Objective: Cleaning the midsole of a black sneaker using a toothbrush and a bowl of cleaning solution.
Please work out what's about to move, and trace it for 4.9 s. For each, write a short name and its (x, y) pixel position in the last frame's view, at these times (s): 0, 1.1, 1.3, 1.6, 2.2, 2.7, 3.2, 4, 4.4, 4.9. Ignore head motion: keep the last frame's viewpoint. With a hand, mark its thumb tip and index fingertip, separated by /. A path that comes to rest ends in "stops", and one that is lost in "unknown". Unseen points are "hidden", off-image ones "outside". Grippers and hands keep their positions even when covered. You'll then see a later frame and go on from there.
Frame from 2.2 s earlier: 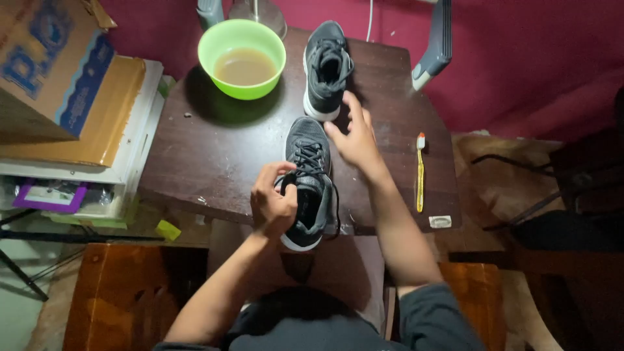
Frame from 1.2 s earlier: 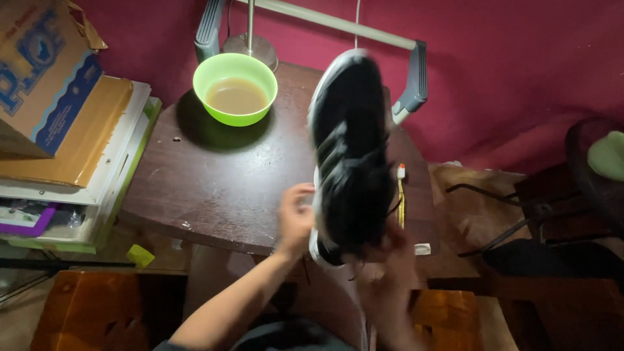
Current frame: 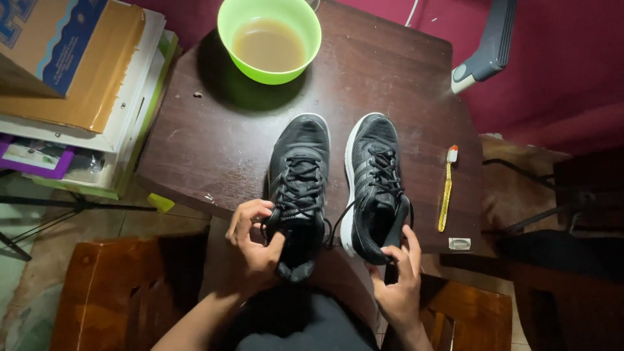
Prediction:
black sneaker with white sole: (376, 187) (363, 190) (360, 190) (360, 191) (369, 197) (384, 199) (390, 195) (384, 190) (381, 185) (379, 197)
black sneaker with white sole: (299, 193) (304, 193) (302, 193) (303, 194) (330, 116) (366, 64) stops
left hand: (275, 230)/(268, 216) (282, 232)/(274, 215) (280, 232)/(273, 217) (281, 232)/(274, 217) (305, 148)/(306, 130) (351, 58)/(355, 39) (377, 179)/(369, 143) (385, 223)/(394, 217) (380, 243)/(368, 240) (345, 224)/(343, 195)
right hand: (370, 264)/(381, 253) (354, 277)/(364, 265) (354, 278)/(363, 265) (358, 277)/(359, 267) (354, 274)/(370, 267) (368, 269)/(382, 257) (404, 268)/(420, 242) (460, 255)/(466, 249) (384, 235)/(383, 232) (386, 254)/(387, 247)

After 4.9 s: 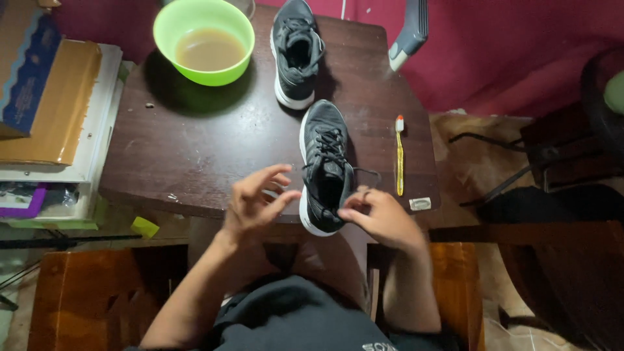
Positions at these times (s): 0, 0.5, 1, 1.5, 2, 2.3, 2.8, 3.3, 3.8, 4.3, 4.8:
black sneaker with white sole: (326, 166) (327, 163) (328, 167) (327, 163) (324, 160) (324, 163) (328, 168) (327, 166) (323, 163) (325, 161) (313, 170)
yellow toothbrush: (400, 155) (400, 155) (400, 155) (400, 155) (400, 155) (400, 155) (400, 155) (400, 155) (400, 155) (400, 155) (407, 121)
left hand: (297, 194)/(289, 167) (333, 187)/(324, 191) (316, 194)/(315, 191) (322, 203)/(322, 204) (336, 192)/(327, 207) (324, 194)/(320, 196) (329, 198)/(322, 204) (324, 197)/(326, 195) (340, 205)/(329, 202) (353, 222)/(345, 191) (314, 234)/(345, 214)
right hand: (341, 215)/(342, 211) (349, 189)/(348, 183) (352, 189)/(352, 184) (345, 208)/(323, 183) (339, 186)/(335, 185) (349, 202)/(345, 197) (361, 198)/(346, 179) (337, 192)/(337, 192) (345, 210)/(341, 191) (398, 179)/(414, 167) (406, 156)/(407, 133)

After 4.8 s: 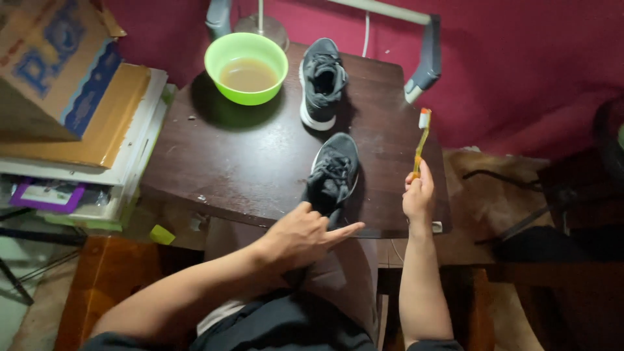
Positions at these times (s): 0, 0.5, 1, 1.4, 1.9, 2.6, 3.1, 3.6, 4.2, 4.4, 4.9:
black sneaker with white sole: (331, 181) (261, 197) (263, 196) (260, 191) (254, 185) (242, 175) (236, 171) (251, 177) (262, 182) (264, 183) (265, 189)
yellow toothbrush: (420, 146) (271, 71) (264, 63) (264, 75) (267, 65) (266, 82) (272, 69) (275, 84) (287, 69) (326, 107) (327, 141)
left hand: (328, 241)/(359, 224) (260, 266)/(272, 251) (256, 268)/(274, 247) (260, 257)/(271, 236) (252, 232)/(228, 183) (221, 198)/(201, 168) (209, 189)/(202, 167) (235, 203)/(211, 176) (243, 232)/(236, 186) (242, 236)/(234, 181) (234, 233)/(227, 173)
right hand: (418, 179)/(419, 158) (297, 85)/(288, 78) (285, 70)/(278, 63) (288, 101)/(277, 77) (284, 100)/(278, 70) (286, 97)/(283, 91) (288, 86)/(283, 78) (292, 96)/(285, 93) (300, 92)/(291, 91) (334, 129)/(321, 136) (334, 158)/(323, 150)

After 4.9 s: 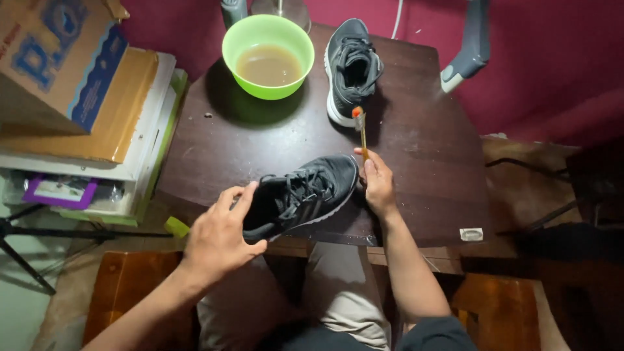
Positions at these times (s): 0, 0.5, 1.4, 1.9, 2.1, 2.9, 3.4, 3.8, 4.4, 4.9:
black sneaker with white sole: (295, 198) (297, 192) (295, 190) (293, 194) (293, 195) (292, 196) (284, 193) (280, 189) (278, 189) (288, 196)
yellow toothbrush: (363, 141) (366, 182) (337, 171) (344, 172) (339, 177) (342, 176) (339, 197) (345, 184) (334, 193) (357, 172)
left hand: (262, 246)/(254, 181) (284, 241)/(253, 205) (283, 237)/(260, 192) (281, 245)/(258, 208) (290, 238)/(259, 225) (274, 233)/(252, 199) (265, 211)/(248, 187) (261, 199)/(243, 189) (262, 199)/(243, 188) (266, 219)/(249, 192)
right hand: (369, 160)/(356, 151) (378, 217)/(377, 189) (360, 208)/(349, 178) (359, 207)/(354, 183) (359, 214)/(350, 184) (373, 205)/(355, 184) (372, 225)/(350, 202) (374, 215)/(359, 194) (366, 215)/(348, 199) (392, 200)/(373, 178)

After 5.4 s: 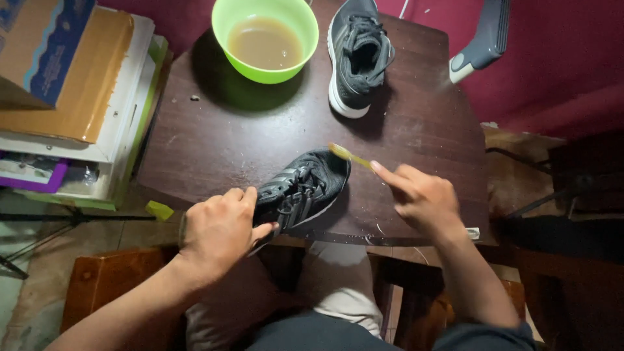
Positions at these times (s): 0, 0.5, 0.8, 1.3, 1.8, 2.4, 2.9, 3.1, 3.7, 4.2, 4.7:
yellow toothbrush: (357, 160) (362, 164) (358, 217) (349, 174) (318, 171) (352, 172) (365, 208) (362, 165) (350, 213) (356, 220) (353, 194)
left hand: (268, 232)/(250, 193) (267, 230)/(249, 192) (267, 232)/(250, 194) (273, 230)/(246, 209) (273, 232)/(245, 215) (272, 232)/(247, 213) (272, 233)/(246, 211) (270, 231)/(245, 211) (271, 227)/(246, 208) (269, 227)/(245, 209) (264, 228)/(249, 199)
right hand: (401, 194)/(375, 163) (403, 198)/(378, 171) (405, 241)/(372, 219) (394, 217)/(365, 181) (365, 216)/(334, 178) (391, 215)/(367, 181) (409, 245)/(380, 215) (397, 208)/(375, 175) (381, 257)/(364, 224) (395, 259)/(371, 228) (383, 236)/(367, 207)

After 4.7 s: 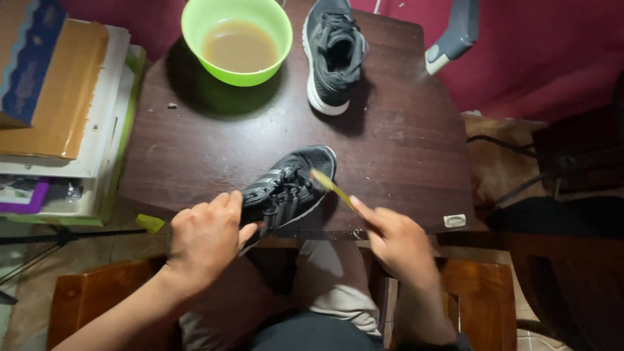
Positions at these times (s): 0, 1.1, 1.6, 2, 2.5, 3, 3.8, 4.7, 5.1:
black sneaker with white sole: (279, 195) (279, 193) (280, 190) (280, 189) (282, 189) (282, 189) (279, 188) (265, 201) (256, 207)
yellow toothbrush: (337, 191) (331, 205) (330, 198) (328, 196) (324, 197) (327, 209) (324, 222) (363, 198) (364, 186)
left hand: (251, 231)/(233, 204) (260, 223)/(234, 216) (260, 227)/(236, 204) (261, 227)/(237, 206) (261, 221)/(237, 216) (259, 221)/(237, 212) (257, 219)/(234, 214) (245, 216)/(225, 183) (237, 215)/(218, 198)
right hand: (370, 230)/(352, 202) (357, 236)/(346, 216) (353, 229)/(342, 209) (358, 227)/(343, 206) (357, 231)/(337, 203) (360, 231)/(343, 216) (373, 237)/(340, 224) (384, 231)/(375, 211) (384, 219)/(376, 197)

